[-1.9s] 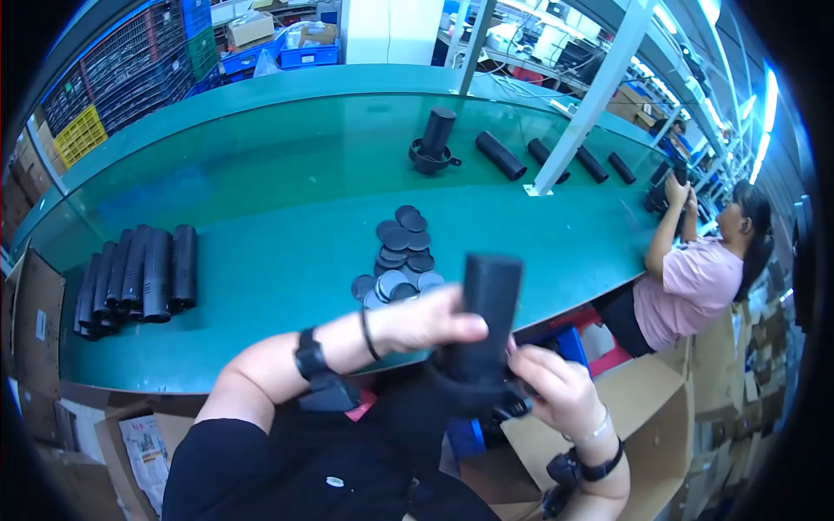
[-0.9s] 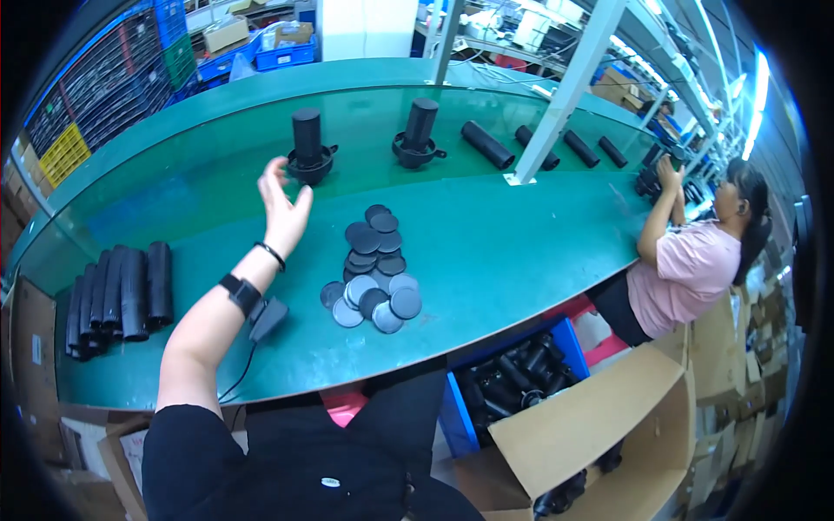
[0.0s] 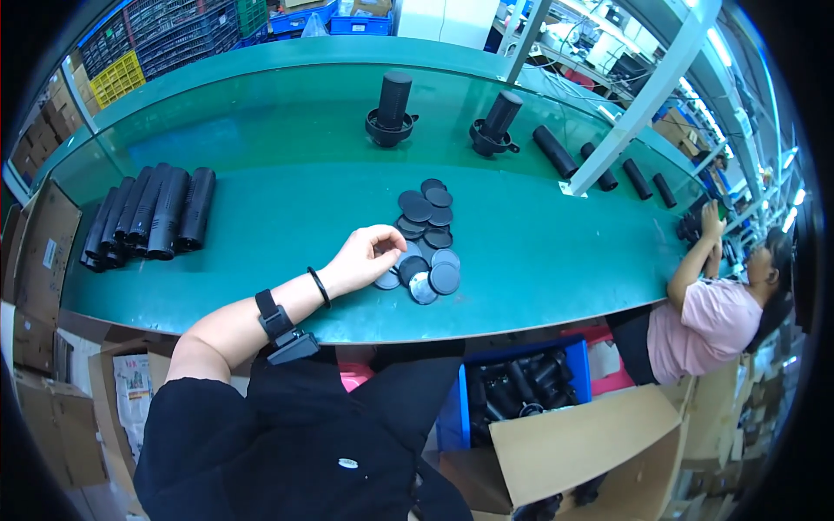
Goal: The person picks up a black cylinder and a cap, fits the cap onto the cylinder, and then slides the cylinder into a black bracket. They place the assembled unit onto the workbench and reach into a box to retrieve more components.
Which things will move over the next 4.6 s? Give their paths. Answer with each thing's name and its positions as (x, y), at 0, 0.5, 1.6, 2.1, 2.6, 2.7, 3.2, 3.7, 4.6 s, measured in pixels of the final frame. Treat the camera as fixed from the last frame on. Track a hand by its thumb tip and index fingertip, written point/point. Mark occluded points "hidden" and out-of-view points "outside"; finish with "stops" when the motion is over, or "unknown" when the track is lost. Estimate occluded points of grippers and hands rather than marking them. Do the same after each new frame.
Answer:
black cylinder with ring bracket: hidden (650, 503) (298, 98) (300, 113) stops
left hand: (400, 253)/(402, 251) (463, 313)/(466, 311) (322, 112)/(302, 99) (288, 133)/(269, 119) (401, 306)/(410, 301) (402, 312)/(412, 306) (405, 318)/(413, 314) (438, 306)/(442, 306) (385, 210)/(392, 191)
right hand: outside outside/(663, 507) (578, 400)/(584, 374) outside/(606, 516) outside outside outside outside (461, 317)/(428, 272)

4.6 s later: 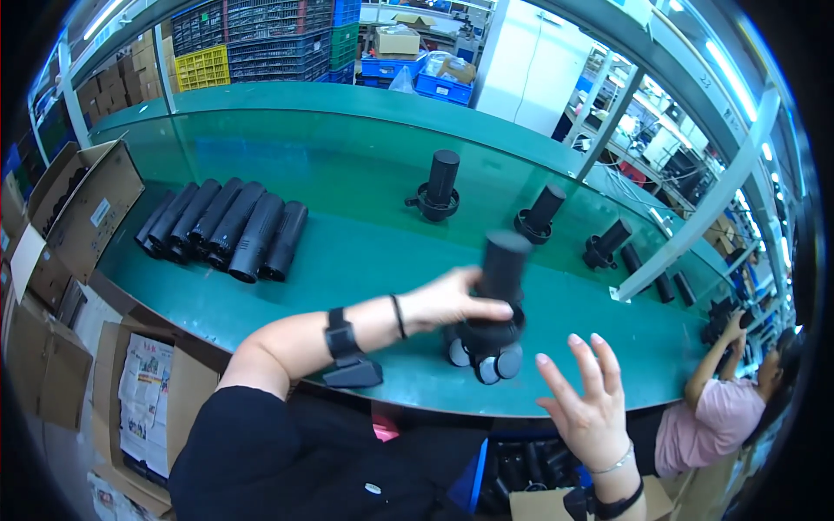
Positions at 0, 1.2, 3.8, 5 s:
black cylinder with ring bracket: (496, 293) (377, 172) stops
left hand: (510, 308)/(506, 285) (434, 287)/(448, 260) (512, 424)/(522, 418) (337, 158)/(318, 147)
right hand: (551, 406)/(544, 369) outside outside (509, 421)/(503, 385)

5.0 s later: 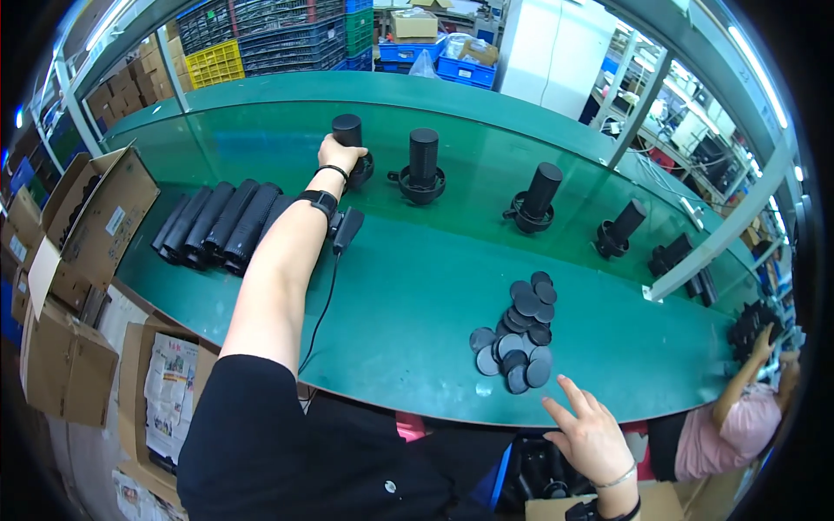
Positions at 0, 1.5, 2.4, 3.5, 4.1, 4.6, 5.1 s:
black cylinder with ring bracket: (351, 150) (371, 156) stops
black cylinder with ring bracket: hidden hidden hidden (552, 426) (538, 379) (434, 307) (298, 120)
black cylinder with ring bracket: hidden hidden hidden hidden outside (687, 492) (456, 327)
left hand: (365, 151)/(343, 140) (529, 445)/(531, 446) (520, 453)/(517, 453) (571, 445)/(584, 404) (546, 386)/(538, 345) (436, 317)/(442, 265) (302, 103)/(283, 85)
right hand: (551, 441)/(549, 405) outside outside outside outside outside/(691, 520) (471, 365)/(477, 339)

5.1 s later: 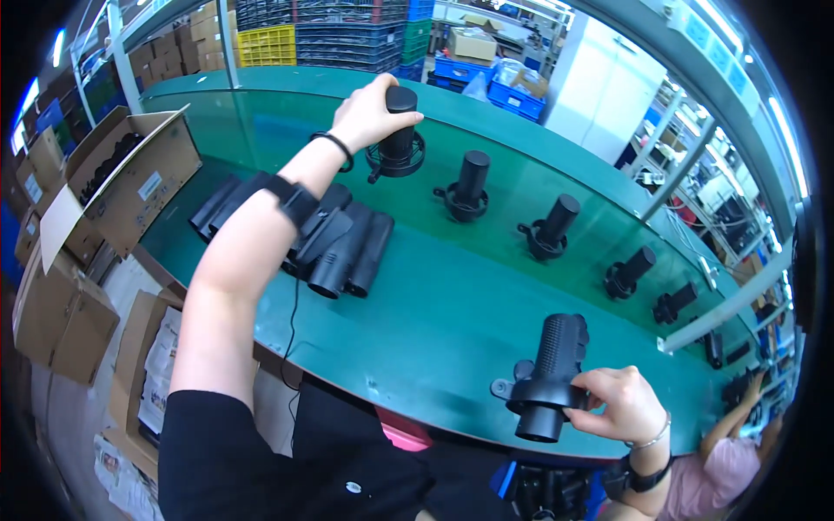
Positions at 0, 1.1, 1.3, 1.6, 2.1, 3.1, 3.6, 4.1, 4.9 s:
black cylinder with ring bracket: (397, 133) (382, 163) stops
black cylinder with ring bracket: (550, 378) (359, 255) (351, 199) (313, 120) (304, 145) (311, 150) stops
black hollow cylinder: (339, 255) (339, 255) (339, 255) (339, 255) (339, 255) (310, 246) (391, 288) (410, 295) (212, 293)
round black cap: (559, 399) (559, 399) (559, 399) (559, 399) (559, 399) (559, 399) (547, 390) (534, 381) (525, 342)
left hand: (417, 119)/(392, 91) (388, 218)/(413, 192) (355, 164)/(363, 125) (318, 109)/(305, 84) (315, 137)/(303, 112) (314, 254)/(306, 224) (392, 309)/(414, 236) (424, 305)/(427, 257) (209, 310)/(225, 249)
right hand: (571, 414)/(578, 393) (421, 329)/(418, 294) (399, 305)/(394, 260) (404, 376)/(404, 359) (413, 379)/(411, 375) (399, 375)/(396, 370) (499, 368)/(501, 360) (529, 373)/(533, 369) (535, 335)/(535, 326)

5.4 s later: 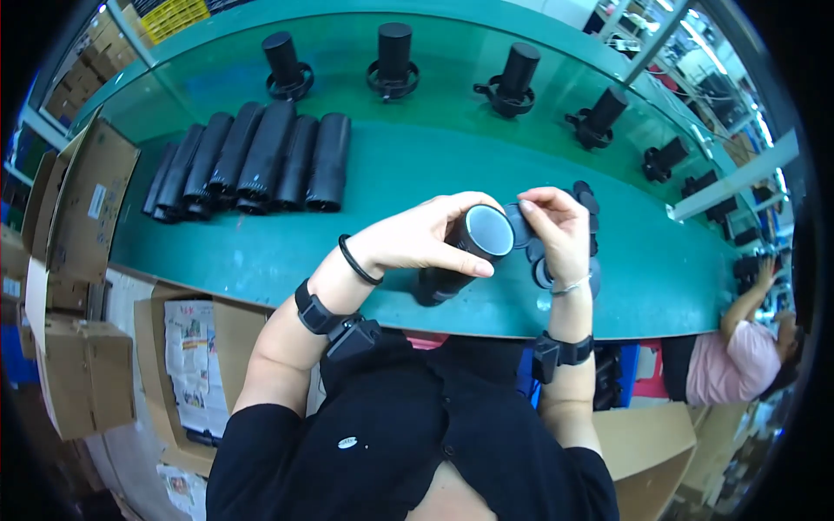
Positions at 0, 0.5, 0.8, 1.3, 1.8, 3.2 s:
black hollow cylinder: (461, 254) (467, 231) (461, 187) (450, 191) (446, 191) (432, 193)
round black cap: (517, 225) (518, 195) (542, 190) (480, 184) (504, 232) (474, 184)
left hand: (488, 278)/(508, 222) (490, 247)/(506, 189) (478, 224)/(488, 161) (480, 223)/(480, 157) (468, 227)/(471, 168) (494, 230)/(478, 163)
right hand: (527, 205)/(523, 198) (519, 229)/(510, 165) (538, 220)/(535, 155) (486, 220)/(482, 159) (515, 264)/(484, 179) (489, 212)/(474, 161)

